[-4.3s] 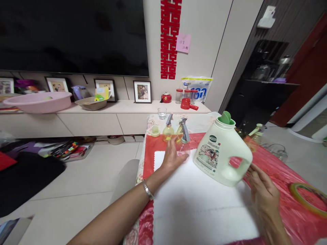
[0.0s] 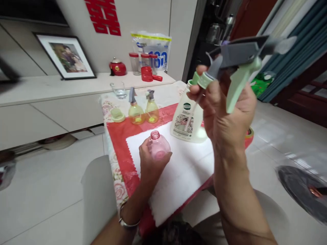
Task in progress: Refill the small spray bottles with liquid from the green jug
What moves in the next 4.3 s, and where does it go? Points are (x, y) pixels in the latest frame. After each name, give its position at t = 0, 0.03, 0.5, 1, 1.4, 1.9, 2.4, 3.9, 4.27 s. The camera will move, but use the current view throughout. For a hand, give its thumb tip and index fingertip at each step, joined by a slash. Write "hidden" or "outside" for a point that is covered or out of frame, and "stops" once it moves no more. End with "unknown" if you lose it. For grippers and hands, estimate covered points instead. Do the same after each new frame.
pink spray bottle: (159, 148) (156, 146) (139, 146) (142, 146) (141, 146) (142, 127) (145, 134) (147, 137) (146, 137)
grey and green spray head with tube: (236, 63) (228, 66) (162, 147) (162, 151) stops
left hand: (168, 152)/(149, 139) (166, 151)/(148, 138) (151, 147)/(127, 138) (155, 148)/(129, 138) (156, 148)/(127, 136) (157, 132)/(131, 120) (158, 138)/(136, 126) stops
right hand: (208, 82)/(208, 72) (205, 86)/(210, 75) (169, 150)/(166, 141) (221, 169)/(222, 177) (233, 182)/(240, 188) (235, 197)/(232, 188) (250, 210)/(248, 206) unknown

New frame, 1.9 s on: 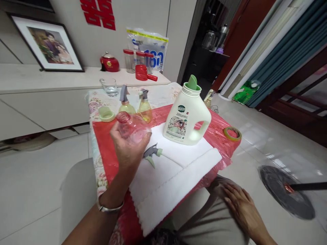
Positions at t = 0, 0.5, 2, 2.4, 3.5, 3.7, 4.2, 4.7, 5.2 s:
pink spray bottle: (134, 129) (136, 135) (138, 139) (138, 139) (138, 136) (142, 136) (145, 136) stops
light green detergent jug: (186, 115) (186, 115) (186, 115) (186, 115) (185, 118) (186, 118) (187, 116) (194, 115) (189, 126)
left hand: (149, 134)/(122, 121) (150, 140)/(127, 127) (150, 142)/(130, 130) (150, 142)/(128, 129) (147, 140)/(126, 126) (151, 141)/(131, 126) (153, 143)/(135, 127) (155, 145)/(138, 128) (153, 144)/(135, 128)
right hand: (225, 198)/(221, 189) (238, 211)/(236, 206) unknown

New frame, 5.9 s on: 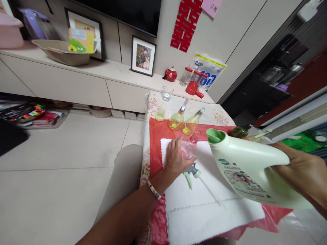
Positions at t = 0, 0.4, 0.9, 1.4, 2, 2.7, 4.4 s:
light green detergent jug: (251, 169) (251, 169) (253, 168) (254, 166) (256, 165) (257, 162) (259, 159)
right hand: (274, 162)/(263, 152) (271, 162)/(259, 149) (269, 160)/(256, 146) (268, 158)/(255, 144) (270, 159)/(258, 146) (270, 157)/(261, 144) (271, 151)/(264, 140)

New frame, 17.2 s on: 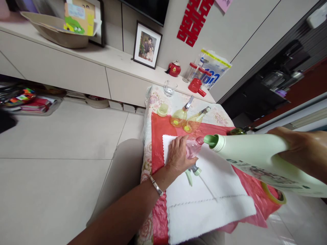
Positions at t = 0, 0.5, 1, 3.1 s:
light green detergent jug: (264, 161) (264, 161) (264, 161) (242, 154)
left hand: (195, 158)/(188, 137) (195, 158)/(189, 136) (194, 158)/(188, 136) (190, 146)/(186, 135)

